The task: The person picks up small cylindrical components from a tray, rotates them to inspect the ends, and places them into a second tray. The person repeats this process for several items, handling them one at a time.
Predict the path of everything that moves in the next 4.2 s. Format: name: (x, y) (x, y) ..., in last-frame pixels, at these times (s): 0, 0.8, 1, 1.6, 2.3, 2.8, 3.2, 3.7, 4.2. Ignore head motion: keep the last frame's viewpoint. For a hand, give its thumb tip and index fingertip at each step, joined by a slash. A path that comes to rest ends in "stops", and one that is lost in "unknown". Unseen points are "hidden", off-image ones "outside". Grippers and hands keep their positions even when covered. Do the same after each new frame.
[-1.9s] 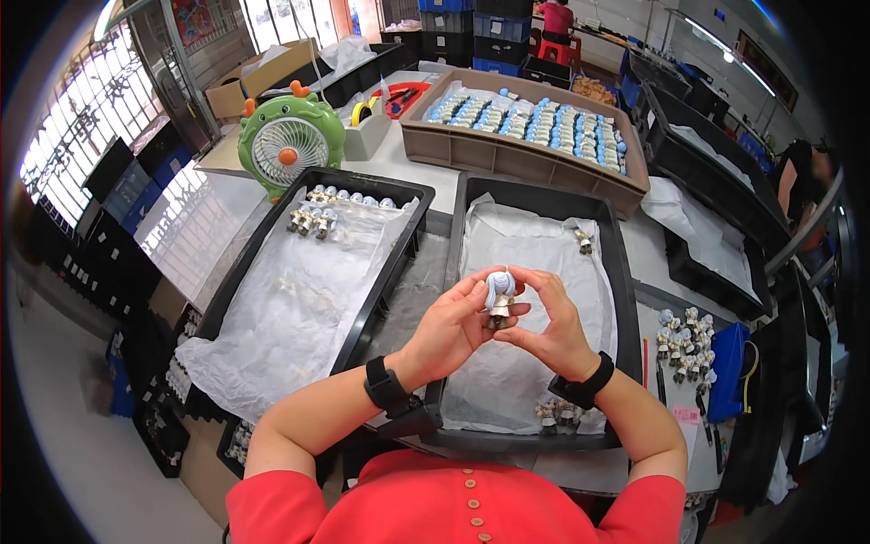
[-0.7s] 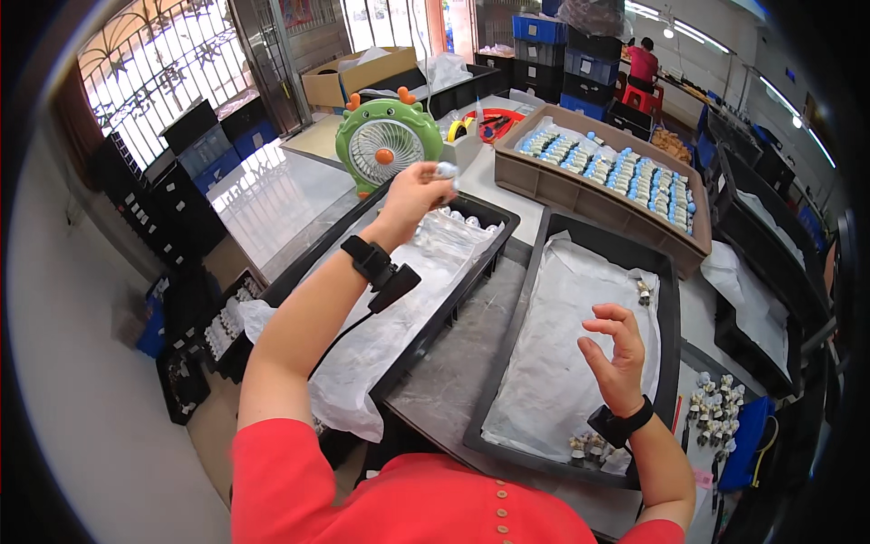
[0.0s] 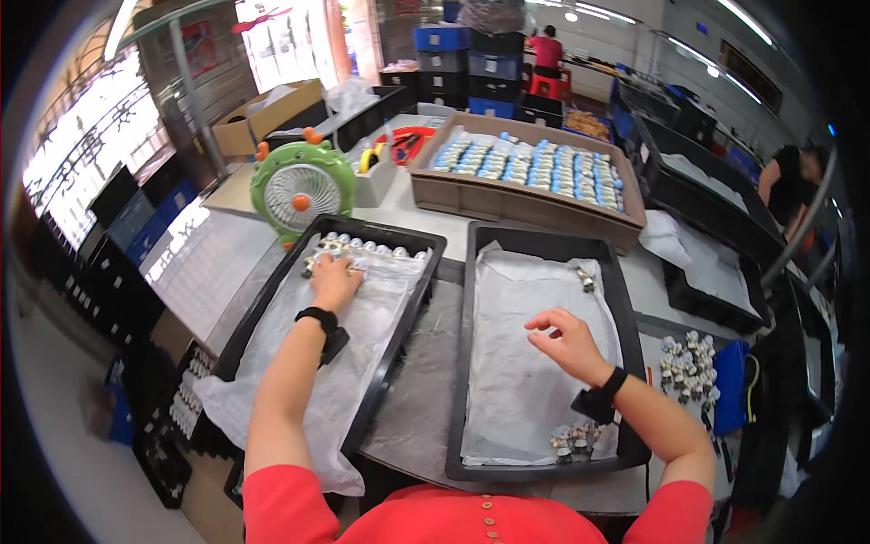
small white figurine with pale blue hair: (586, 279) (559, 272) (539, 292) (519, 321) (515, 323) (509, 326) (516, 330) (512, 340) (512, 339)
left hand: (357, 274)/(348, 264) (378, 261)/(372, 237) (480, 301)/(483, 267) (504, 319)/(507, 293) (502, 324)/(501, 295) (503, 326)/(501, 301) (501, 324)/(506, 307) (491, 316)/(525, 318) (492, 316)/(527, 321)
right hand: (538, 337)/(537, 326) (564, 283)/(574, 264) (541, 305)/(552, 280) (525, 338)/(528, 306) (523, 348)/(521, 315) (516, 357)/(521, 312) (516, 360)/(514, 311) (520, 360)/(523, 319) (511, 375)/(534, 296)

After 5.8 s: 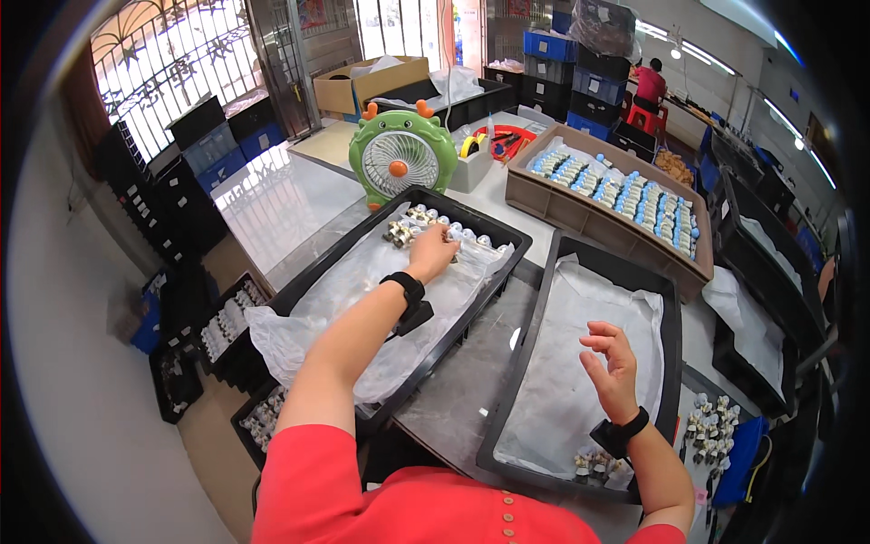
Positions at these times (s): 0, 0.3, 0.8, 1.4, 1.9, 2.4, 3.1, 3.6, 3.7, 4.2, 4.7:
small white figurine with pale blue hair: (583, 465) (583, 465) (583, 465) (583, 465) (583, 465) (589, 443) (598, 404) (587, 368) (585, 364) (583, 350) (580, 352)
left hand: (456, 244)/(446, 230) (456, 260)/(451, 246) (436, 260)/(437, 240) (438, 270)/(438, 240) (429, 259)/(441, 241) (518, 291)/(528, 267) (571, 378)/(578, 354) (577, 372)/(579, 335) (576, 371)/(579, 335) (574, 373)/(580, 325) (566, 352)/(570, 329)
right hand: (584, 357)/(585, 342) (587, 356)/(589, 342) (586, 357)/(585, 342) (562, 356)/(563, 347) (552, 356)/(550, 351) (551, 458)/(543, 445) (576, 398)/(577, 369) (576, 380)/(600, 330) (572, 386)/(595, 331) (568, 380)/(590, 324) (563, 385)/(602, 316)

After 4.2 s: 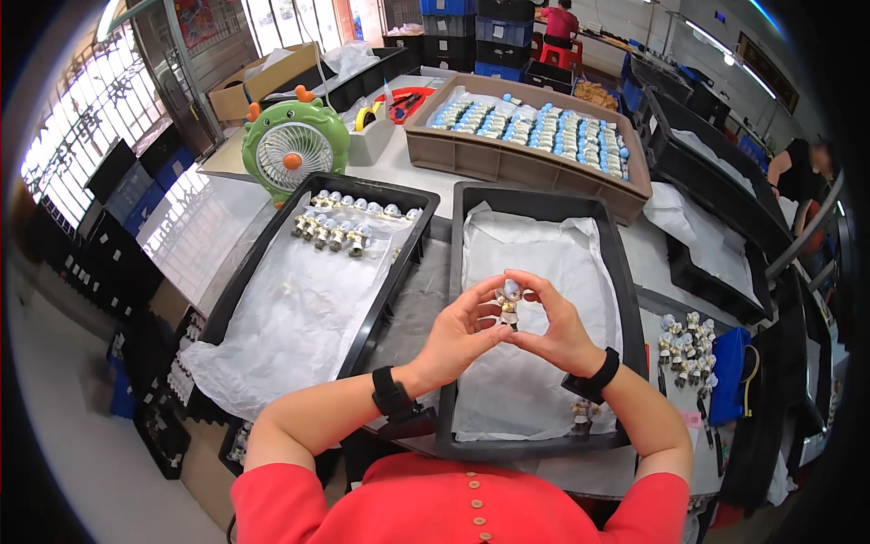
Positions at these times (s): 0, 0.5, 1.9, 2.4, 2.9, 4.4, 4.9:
small white figurine with pale blue hair: (508, 305) (504, 308) (504, 316) (504, 316) (504, 316) (512, 323) (387, 201)
left hand: (509, 329)/(504, 276) (494, 308)/(495, 283) (492, 306)/(509, 300) (488, 299)/(511, 294) (487, 299)/(511, 295) (514, 333)/(519, 297) (402, 201)/(399, 180)
right hand: (507, 336)/(514, 272) (502, 343)/(525, 261) (502, 346)/(527, 270) (499, 352)/(522, 266) (500, 354)/(517, 271) (522, 328)/(524, 304) (525, 323)/(523, 303)

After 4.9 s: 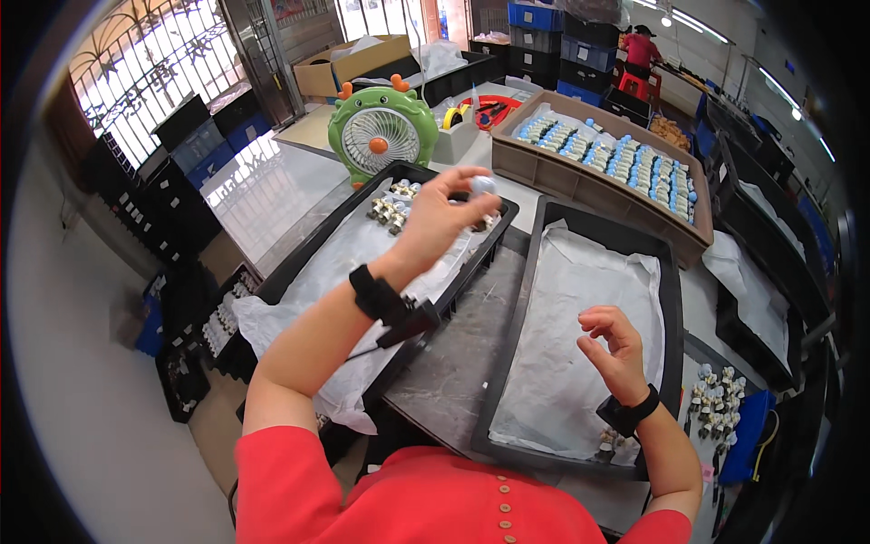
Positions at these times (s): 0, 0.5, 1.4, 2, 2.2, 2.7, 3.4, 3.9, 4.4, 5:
small white figurine with pale blue hair: (481, 200) (453, 231) (460, 239) (446, 244) stops
small white figurine with pale blue hair: (608, 443) (608, 443) (608, 443) (602, 434) (582, 385) (565, 348) (569, 337) stops
left hand: (491, 203)/(490, 183) (460, 241)/(454, 227) (465, 246)/(468, 241) (571, 326)/(586, 314) (576, 366)/(587, 337) (556, 328)/(567, 308) (561, 343)/(568, 301) (561, 333)/(572, 308) (563, 343)/(573, 307) (557, 331)/(568, 316)
right hand: (582, 342)/(584, 323) (582, 338)/(581, 328) (613, 407)/(614, 388) (595, 441)/(598, 414) (578, 398)/(588, 366) (550, 382)/(565, 311) (552, 374)/(574, 308) (552, 373)/(577, 307) stops

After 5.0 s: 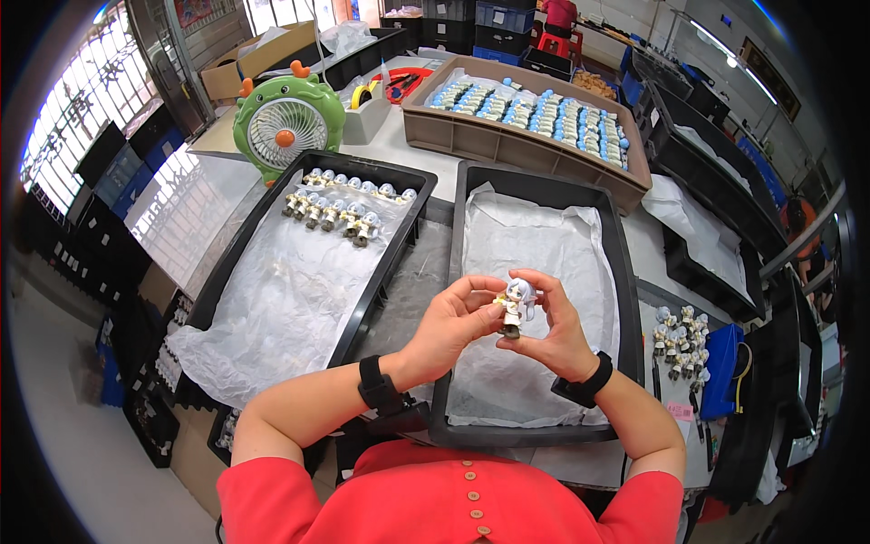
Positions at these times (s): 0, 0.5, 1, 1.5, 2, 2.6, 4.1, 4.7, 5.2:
small white figurine with pale blue hair: (515, 309) (508, 314) (509, 312) (507, 310) (507, 309) (506, 310) (512, 309) (516, 307) (498, 314)
left hand: (497, 304)/(506, 285) (498, 300)/(524, 296) (493, 295)/(522, 295) (494, 294)/(523, 287) (494, 293)/(523, 286) (489, 288)/(521, 287) (501, 308)/(510, 276) (505, 317)/(508, 275) (513, 314)/(505, 274)
right hand: (502, 345)/(519, 275) (498, 344)/(512, 279) (498, 345)/(515, 280) (499, 348)/(520, 267) (499, 347)/(524, 265) (502, 348)/(522, 268) (517, 324)/(521, 286) (526, 306)/(517, 283) (518, 318)/(511, 292)

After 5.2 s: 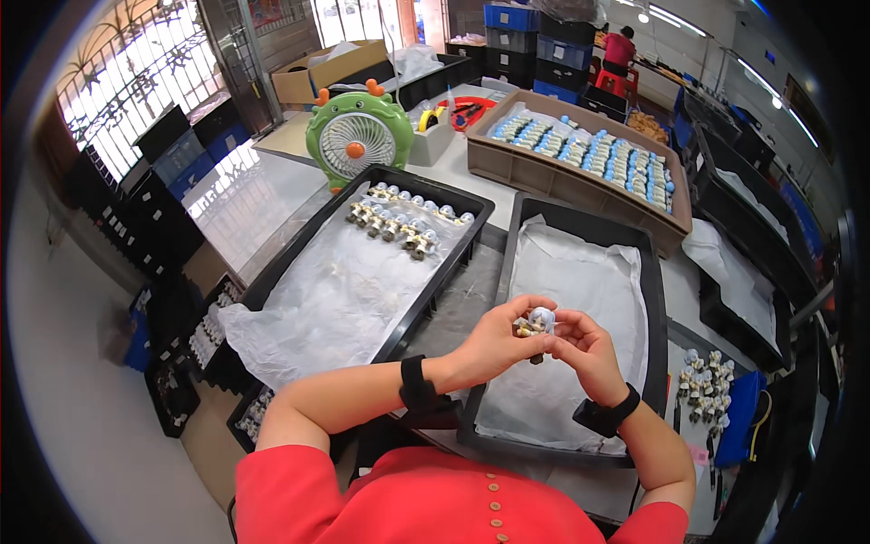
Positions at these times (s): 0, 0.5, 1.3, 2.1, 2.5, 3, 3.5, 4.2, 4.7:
small white figurine with pale blue hair: (537, 332) (441, 221) (444, 249) stops
white tissue paper sheet: (343, 302) (343, 302) (343, 302) (339, 316) (333, 313) (327, 319) (324, 295) (343, 315) (349, 325)
left hand: (550, 334)/(548, 298) (441, 227)/(432, 206) (441, 253)/(442, 236) (250, 321)/(234, 303) (248, 318)/(241, 295) (236, 287)/(241, 270) (247, 281)/(244, 246) (260, 293)/(276, 277) (382, 280)/(384, 254)
right hand: (554, 340)/(551, 316) (562, 332)/(559, 311) (558, 331)/(554, 319) (539, 378)/(535, 363) (459, 399)/(455, 376) (367, 441)/(342, 391) (387, 325)/(387, 324) (425, 406)/(418, 380) (550, 395)/(544, 373)

